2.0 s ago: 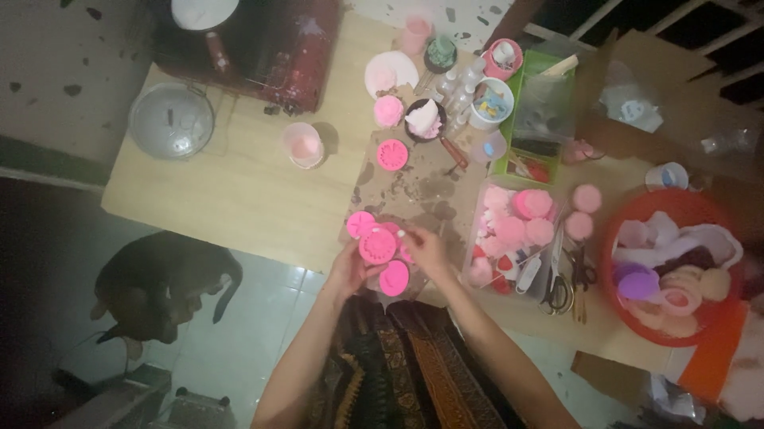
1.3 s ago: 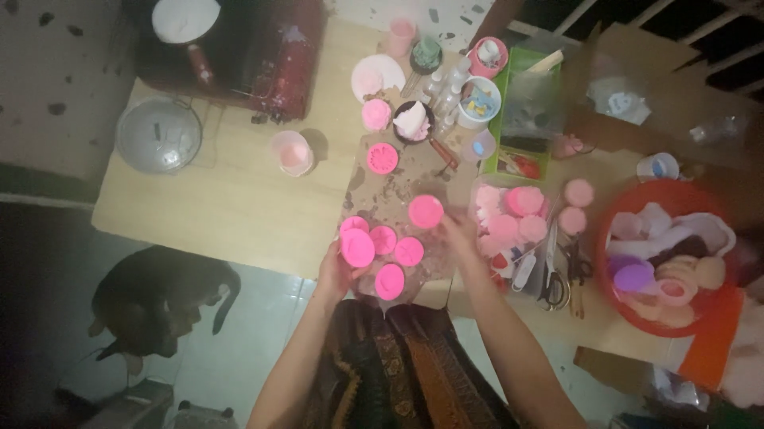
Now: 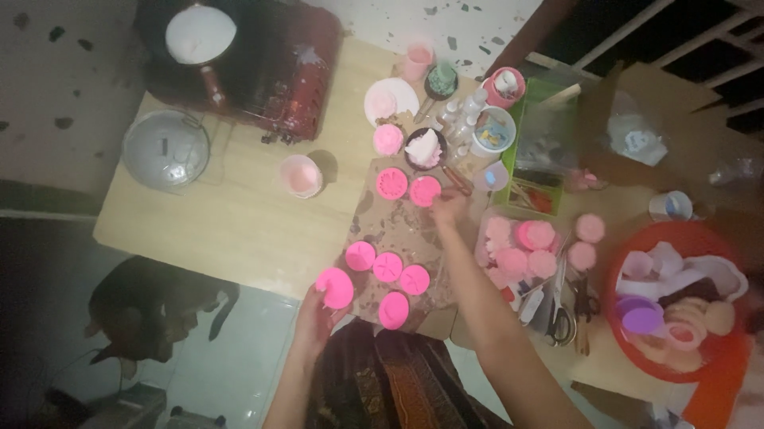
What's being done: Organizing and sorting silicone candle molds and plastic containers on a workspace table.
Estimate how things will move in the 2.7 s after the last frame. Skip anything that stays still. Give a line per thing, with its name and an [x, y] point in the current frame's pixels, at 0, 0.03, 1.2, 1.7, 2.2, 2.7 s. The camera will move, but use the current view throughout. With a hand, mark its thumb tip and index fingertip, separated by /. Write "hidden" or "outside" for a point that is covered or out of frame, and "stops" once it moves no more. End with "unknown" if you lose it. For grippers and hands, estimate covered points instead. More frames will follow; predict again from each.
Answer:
pink round silicone mold: [334, 287] [335, 286] [364, 296] [368, 295] [376, 298] [378, 300]
left hand: [322, 283]/[329, 276] [323, 282]/[330, 275] [358, 307]/[354, 292] [363, 300]/[354, 291] [373, 300]/[366, 282] [364, 302]/[354, 302]
right hand: [434, 195]/[436, 194] [434, 194]/[437, 193] [384, 292]/[379, 274] [400, 309]/[407, 314] [411, 306]/[413, 311] [497, 312]/[512, 301]

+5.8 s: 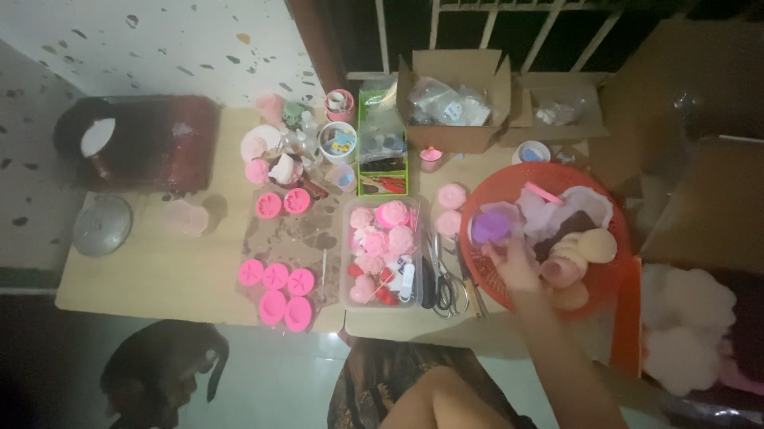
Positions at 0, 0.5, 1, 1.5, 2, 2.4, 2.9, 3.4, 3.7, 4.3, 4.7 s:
pink floral silicone mold: hidden hidden [568, 241] [617, 246] [523, 247] [505, 253] [521, 244] [508, 237] [497, 242] [495, 248] [504, 253]
peach silicone mold: hidden hidden hidden hidden hidden hidden [506, 260] [495, 255] [488, 261] [487, 268] hidden
cream silicone mold: hidden hidden hidden hidden hidden hidden hidden hidden hidden [575, 244] [482, 271]
right hand: [489, 245]/[497, 240] [495, 254]/[494, 248] [575, 268]/[582, 261] [611, 276]/[645, 269] [565, 266]/[558, 257] [574, 265]/[586, 280] [568, 290]/[576, 271] [545, 288]/[548, 281] [548, 280]/[552, 273] [594, 263]/[603, 251] [506, 277]/[510, 267]

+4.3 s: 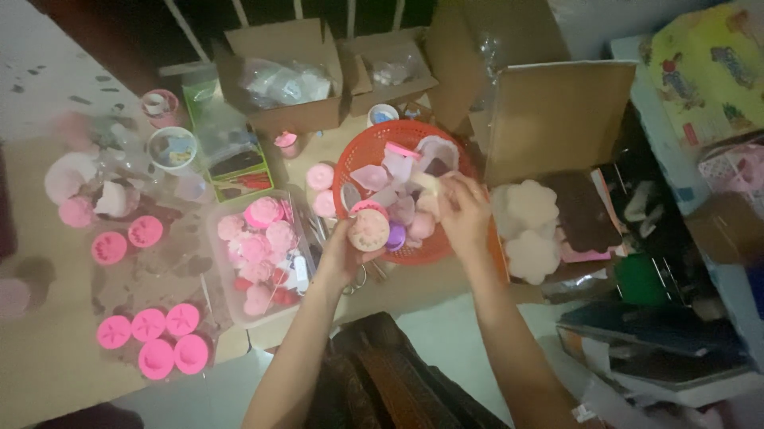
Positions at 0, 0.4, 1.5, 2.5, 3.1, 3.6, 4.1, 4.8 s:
pink floral silicone mold: [369, 209] [377, 211] hidden [331, 240] [215, 302] [124, 347] [78, 415] [86, 407]
beige silicone mold: hidden hidden [440, 183] [433, 190] [206, 267] [144, 254] [164, 232] [145, 240]
beige silicone mold: hidden hidden hidden hidden [224, 277] [141, 325] [102, 388] [107, 382]
beige silicone mold: hidden hidden hidden hidden [223, 289] [135, 336] [94, 403] [100, 395]
peach silicone mold: [368, 230] hidden hidden [325, 252] [211, 317] [115, 366] outside [77, 426]
cream silicone mold: [427, 184] [363, 234] hidden [318, 258] [202, 328] [105, 378] outside outside
cream silicone mold: [449, 183] [449, 183] [396, 236] [308, 259] [182, 341] [73, 395] outside outside
left hand: [350, 217]/[365, 214] [357, 227]/[372, 221] [357, 217]/[392, 218] [300, 255]/[318, 245] [170, 338]/[203, 301] [60, 390]/[105, 352] outside/[52, 428] outside/[66, 419]
right hand: [446, 194]/[449, 182] [385, 232]/[386, 222] [410, 253]/[402, 203] [415, 207]/[440, 193] [227, 259]/[229, 253] [161, 241]/[165, 241] [164, 218]/[179, 210] [128, 214]/[137, 205]

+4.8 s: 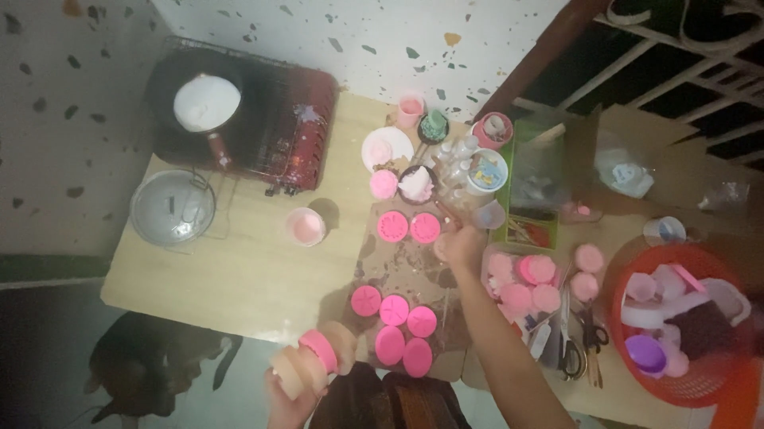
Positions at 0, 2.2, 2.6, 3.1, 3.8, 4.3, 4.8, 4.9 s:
pink floral silicone mold: [319, 350] hidden [373, 262] [404, 293] [324, 325] [317, 336] [323, 343] [321, 347]
beige silicone mold: [340, 338] hidden [398, 255] [412, 262] [378, 251] stops
beige silicone mold: [332, 347] hidden [391, 276] [422, 312] [354, 333] [349, 342] [352, 350] [351, 352]
peach silicone mold: [308, 362] hidden [359, 272] [390, 301] [311, 335] [304, 345] [311, 353] [309, 357]
cream silicone mold: [297, 368] hidden [348, 275] [378, 301] [300, 339] [293, 348] [299, 355] [297, 359]
cream silicone mold: [286, 374] hidden [336, 276] [366, 299] [288, 340] [281, 349] [287, 356] [285, 360]
right hand: [450, 221]/[456, 216] [463, 109]/[474, 98] [450, 196]/[449, 190] [436, 269]/[430, 270] [393, 246]/[398, 239] [454, 240]/[449, 244] [397, 229]/[398, 238] [394, 224]/[393, 229]

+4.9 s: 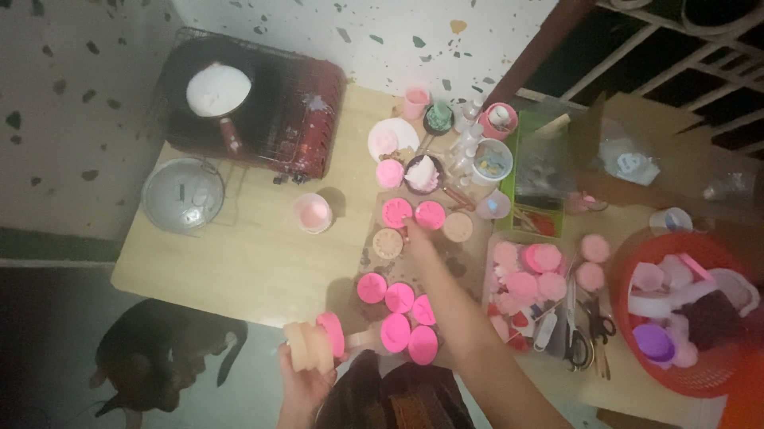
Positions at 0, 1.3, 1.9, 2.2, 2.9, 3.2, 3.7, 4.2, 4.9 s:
pink floral silicone mold: [331, 335] [342, 317] [356, 272] [343, 282] [388, 273] [426, 266] [447, 261] stops
beige silicone mold: [361, 340] [371, 326] [393, 284] [427, 264] [417, 251] stops
peach silicone mold: [319, 344] [329, 325] [347, 284] [334, 295] [377, 293] [381, 302] [382, 286] [400, 278] [435, 261]
cream silicone mold: [307, 346] [319, 325] [337, 286] [324, 297] [369, 294] [373, 300] [371, 286] [388, 280] [369, 274]
cream silicone mold: [295, 347] [307, 324] [326, 287] [315, 297] [359, 292] [364, 296] [361, 285] [377, 280] [358, 274]
left hand: [287, 339]/[322, 325] [299, 315]/[330, 307] [314, 282]/[338, 270] [302, 290]/[328, 278] [357, 290]/[367, 280] [358, 293]/[370, 283] [357, 287]/[365, 281] [376, 285]/[378, 273] [355, 277]/[358, 268]
right hand: [401, 216]/[400, 221] [455, 228]/[461, 235] [409, 285]/[407, 277] [425, 272]/[420, 270] [411, 266]/[401, 267] [433, 273]/[431, 261] [445, 265]/[442, 261] [441, 263]/[433, 266] [456, 268]/[454, 253]

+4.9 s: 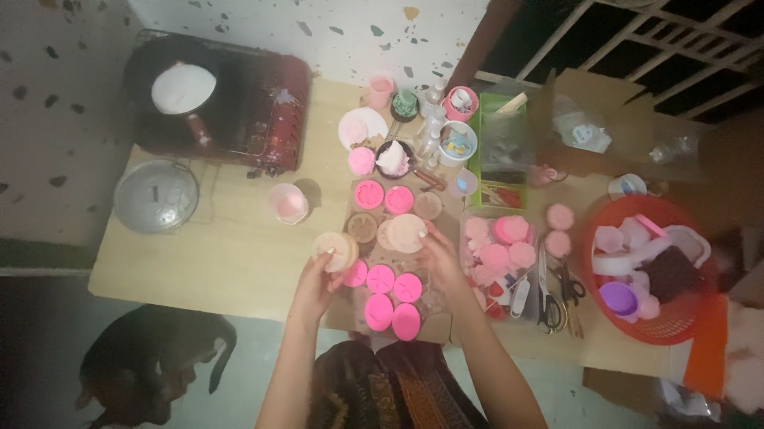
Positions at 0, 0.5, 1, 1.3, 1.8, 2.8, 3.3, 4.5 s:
peach silicone mold: [406, 232] [442, 241] [398, 250] [388, 256] [409, 255] hidden hidden [358, 253]
cream silicone mold: [343, 250] [334, 262] [358, 232] [364, 228] [362, 233] [336, 272] [384, 250] [387, 251]
cream silicone mold: [332, 251] [322, 265] [347, 234] [354, 231] [351, 235] [327, 276] [340, 259] [408, 265]
left hand: [328, 253]/[332, 246] [318, 271]/[322, 265] [343, 236]/[353, 234] [350, 231]/[357, 231] [343, 234]/[351, 232] [318, 275]/[328, 268] [333, 261]/[337, 255] [403, 275]/[401, 251]
right hand: [426, 237]/[424, 224] [448, 228]/[441, 222] [404, 241]/[397, 230] [394, 252]/[389, 238] [414, 249]/[414, 237] [352, 244]/[347, 236] [392, 253]/[392, 251] [419, 268]/[419, 261]

